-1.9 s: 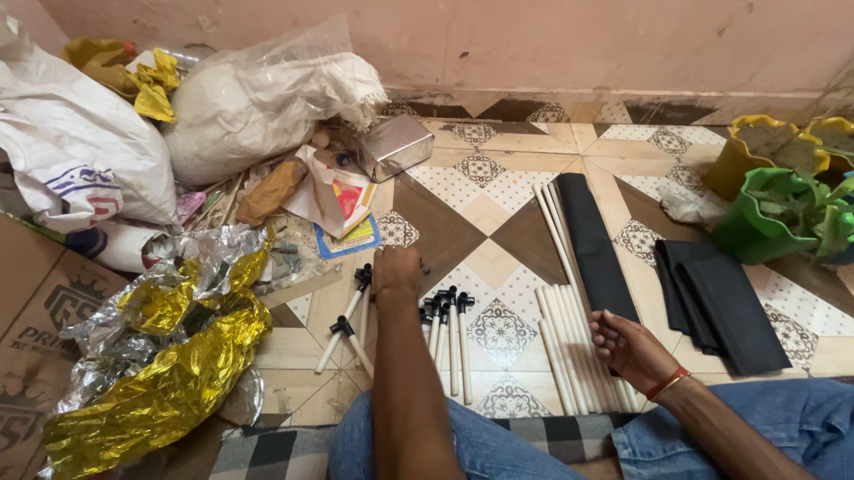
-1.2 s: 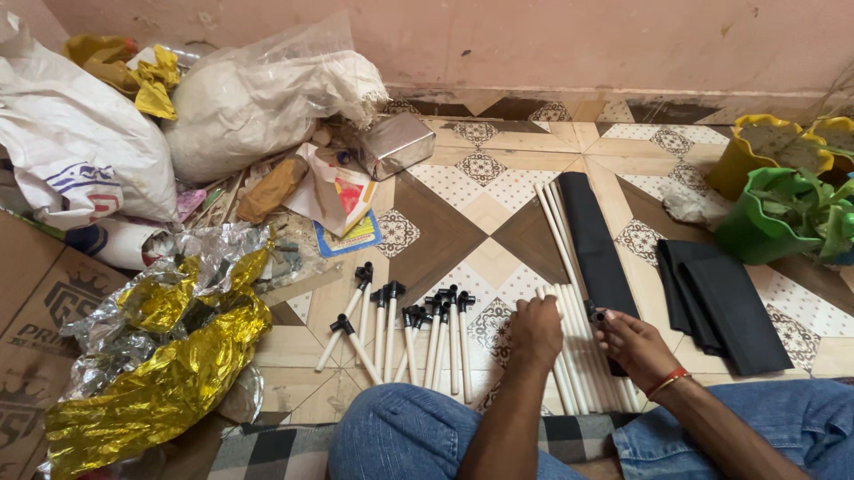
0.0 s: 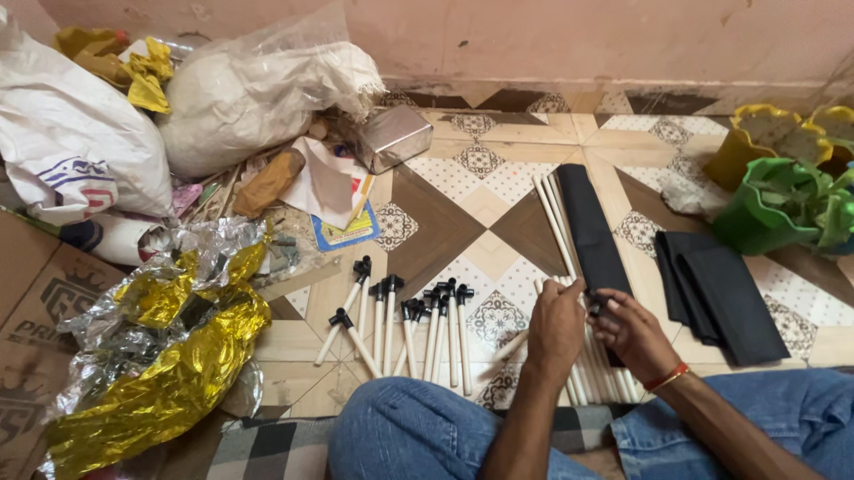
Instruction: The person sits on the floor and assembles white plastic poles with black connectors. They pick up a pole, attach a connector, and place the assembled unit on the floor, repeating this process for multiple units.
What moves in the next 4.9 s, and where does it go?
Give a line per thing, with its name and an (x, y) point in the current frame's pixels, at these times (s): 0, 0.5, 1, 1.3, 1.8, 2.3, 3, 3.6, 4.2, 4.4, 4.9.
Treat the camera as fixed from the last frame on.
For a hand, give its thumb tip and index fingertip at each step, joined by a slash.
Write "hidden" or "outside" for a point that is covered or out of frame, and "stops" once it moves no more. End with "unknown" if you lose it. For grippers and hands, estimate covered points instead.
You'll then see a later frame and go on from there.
black plastic connector: (595, 307) (601, 298) (603, 294) (604, 294) (609, 289) (607, 292) (599, 290) (581, 307) (585, 306) (582, 307) (570, 293)
white plastic pole: (536, 328) (539, 318) (540, 311) (540, 310) (545, 309) (541, 304) (540, 313) (526, 312) (522, 302) stops
left hand: (579, 298)/(582, 280) (583, 302)/(582, 287) (576, 305)/(580, 289) (577, 305)/(579, 288) (581, 303)/(580, 292) (575, 299)/(573, 284) (576, 300)/(571, 293) (605, 307)/(557, 317) (607, 308)/(568, 316) (608, 306)/(569, 316) (592, 284)/(564, 302)
right hand: (614, 305)/(599, 294) (618, 306)/(607, 285) (617, 308)/(611, 285) (617, 308)/(613, 284) (622, 307)/(627, 278) (616, 309)/(630, 273) (616, 309)/(617, 284) (598, 329)/(601, 293) (601, 325)/(600, 290) (602, 319)/(598, 296) (569, 369)/(586, 372)

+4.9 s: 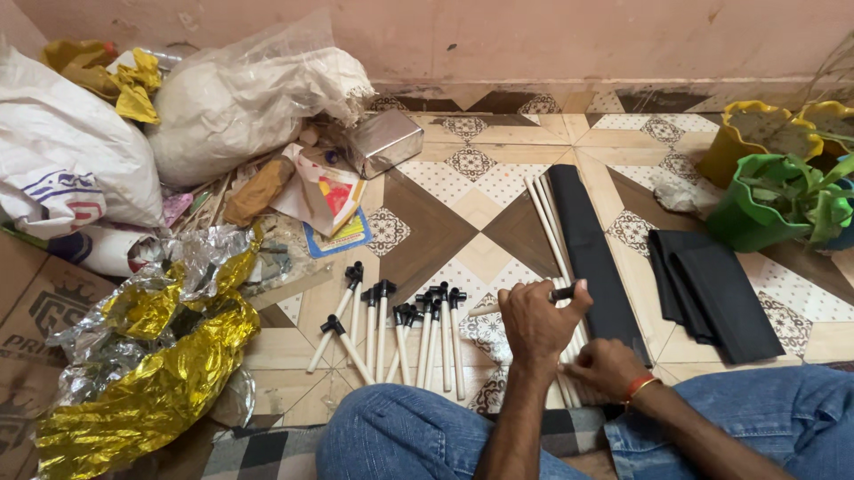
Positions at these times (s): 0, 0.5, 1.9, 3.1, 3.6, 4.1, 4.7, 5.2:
black plastic connector: (563, 293) (553, 274) (591, 296) (663, 355) (662, 374) (660, 382) (671, 376) (621, 318)
white plastic pole: (514, 304) (529, 318) (550, 322) (610, 379) (611, 392) (611, 395) (622, 391) (589, 356)
white plastic pole: (566, 360) (583, 304) (666, 309) (614, 275) (590, 297) (582, 306) (593, 303) (541, 274)
white pole with black connector: (456, 344) (456, 344) (456, 344) (475, 258) (485, 257) (486, 256) (501, 262) (454, 262)
left hand: (585, 284)/(558, 302) (538, 262)/(543, 305) (598, 297)/(590, 307) (488, 267)/(489, 252) (496, 250)/(499, 229) (498, 241)/(496, 221) (512, 247)/(510, 225) (458, 244)/(448, 228)
right hand: (566, 369)/(584, 372) (587, 341)/(579, 348) (639, 301)/(625, 301) (644, 292)/(637, 321) (625, 312)/(588, 322) (618, 317)/(581, 329) (620, 319)/(586, 325) (643, 294)/(579, 311)

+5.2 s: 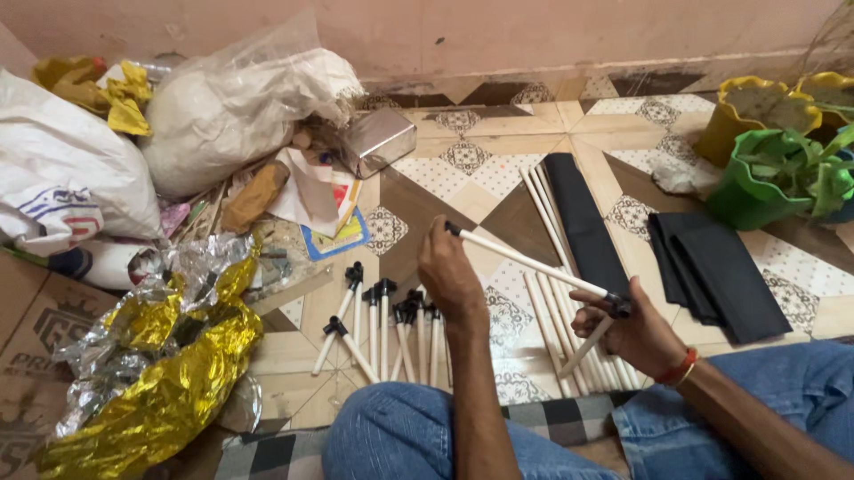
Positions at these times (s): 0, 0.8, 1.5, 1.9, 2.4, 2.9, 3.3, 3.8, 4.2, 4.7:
black plastic connector: (617, 305) (645, 219) (669, 267) (681, 261) (664, 272) (675, 255) (614, 207) (587, 184) (590, 170) (517, 151)
white plastic pole: (586, 344) (640, 283) (668, 342) (680, 338) (668, 347) (673, 328) (630, 267) (612, 247) (610, 232) (552, 195)
white plastic pole: (534, 264) (555, 220) (586, 262) (588, 260) (574, 264) (588, 244) (540, 213) (516, 197) (514, 193) (458, 182)
white pole with black connector: (443, 256) (455, 264) (490, 284) (494, 289) (485, 287) (498, 265) (471, 258) (453, 249) (447, 251) (413, 235)
left hand: (449, 237)/(438, 222) (468, 226)/(455, 209) (512, 246)/(504, 245) (510, 252)/(501, 255) (509, 250)/(504, 247) (502, 250)/(505, 258) (469, 247)/(474, 246) (455, 245)/(450, 237) (452, 251)/(443, 235) (417, 238)/(407, 229)
right hand: (637, 280)/(575, 300) (648, 284)/(619, 287) (659, 262)/(646, 263) (668, 261)/(654, 262) (655, 269)/(641, 271) (666, 255)/(652, 247) (636, 278)/(619, 276) (631, 284)/(616, 284) (634, 277)/(619, 271) (627, 275)/(610, 262)

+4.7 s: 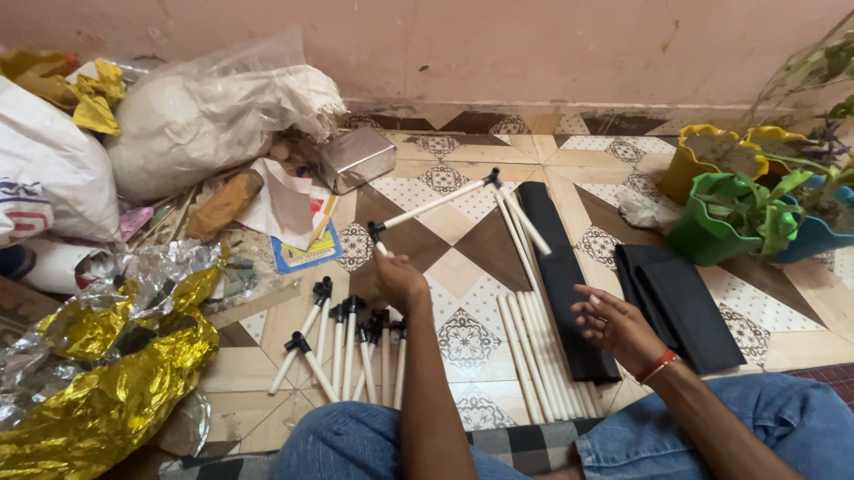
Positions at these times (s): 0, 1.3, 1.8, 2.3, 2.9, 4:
black plastic connector: (492, 177) (490, 218) stops
white plastic pole: (524, 221) (500, 253) stops
white pole with black connector: hidden (519, 298) (552, 285) (566, 270) (551, 284) (598, 267)
white plastic pole: (519, 359) (519, 359) (519, 366) (496, 300) (463, 316) (463, 325)
left hand: (390, 258)/(381, 249) (474, 288)/(478, 283) (520, 323)/(505, 287) (521, 291)/(502, 276) (507, 274)/(501, 269) (520, 273)/(505, 289)
right hand: (595, 303)/(578, 289) (570, 321)/(548, 321) (573, 324)/(557, 328) (589, 300)/(566, 294) (576, 312)/(557, 317) (605, 292)/(587, 294)

